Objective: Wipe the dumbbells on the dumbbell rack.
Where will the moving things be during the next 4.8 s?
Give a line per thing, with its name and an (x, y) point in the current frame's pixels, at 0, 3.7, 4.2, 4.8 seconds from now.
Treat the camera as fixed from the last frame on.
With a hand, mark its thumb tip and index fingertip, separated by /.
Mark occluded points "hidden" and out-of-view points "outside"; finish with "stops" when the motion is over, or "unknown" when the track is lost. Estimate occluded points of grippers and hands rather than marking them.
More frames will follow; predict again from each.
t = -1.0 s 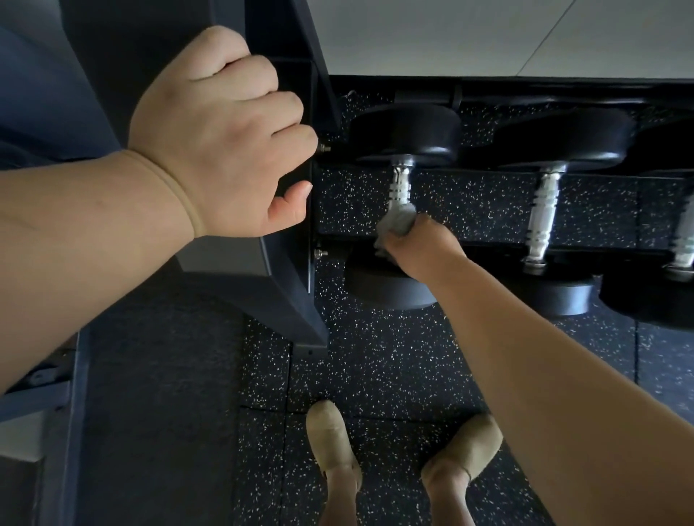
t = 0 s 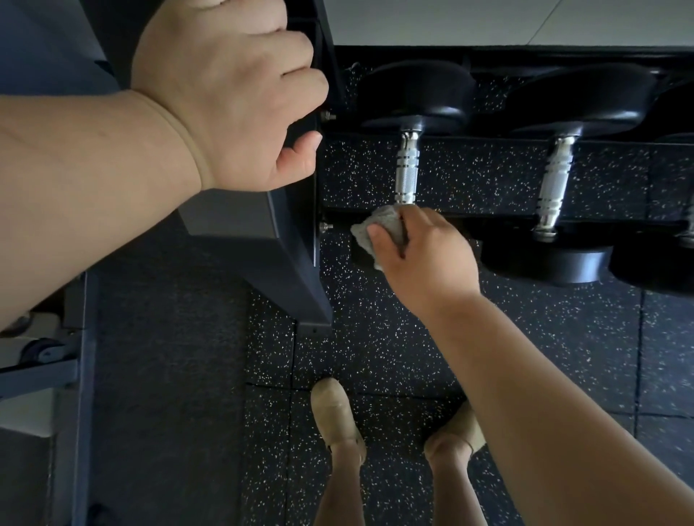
gray cleaning rag: hidden (435, 234) (425, 236) (371, 251)

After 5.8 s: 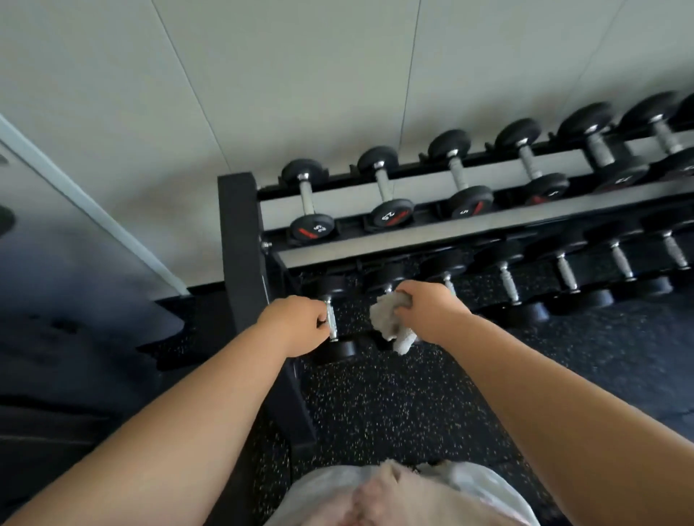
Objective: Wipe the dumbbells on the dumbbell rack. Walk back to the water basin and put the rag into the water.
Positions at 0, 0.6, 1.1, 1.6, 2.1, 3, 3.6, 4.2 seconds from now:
gray cleaning rag: (391, 320) (479, 251) (655, 273) outside outside outside outside outside
left hand: (326, 322)/(319, 326) (416, 241)/(410, 240) (597, 259)/(575, 251) outside/(681, 249) outside outside outside outside
right hand: (403, 307)/(396, 304) (491, 227)/(496, 228) (667, 253)/(680, 262) outside outside outside outside outside

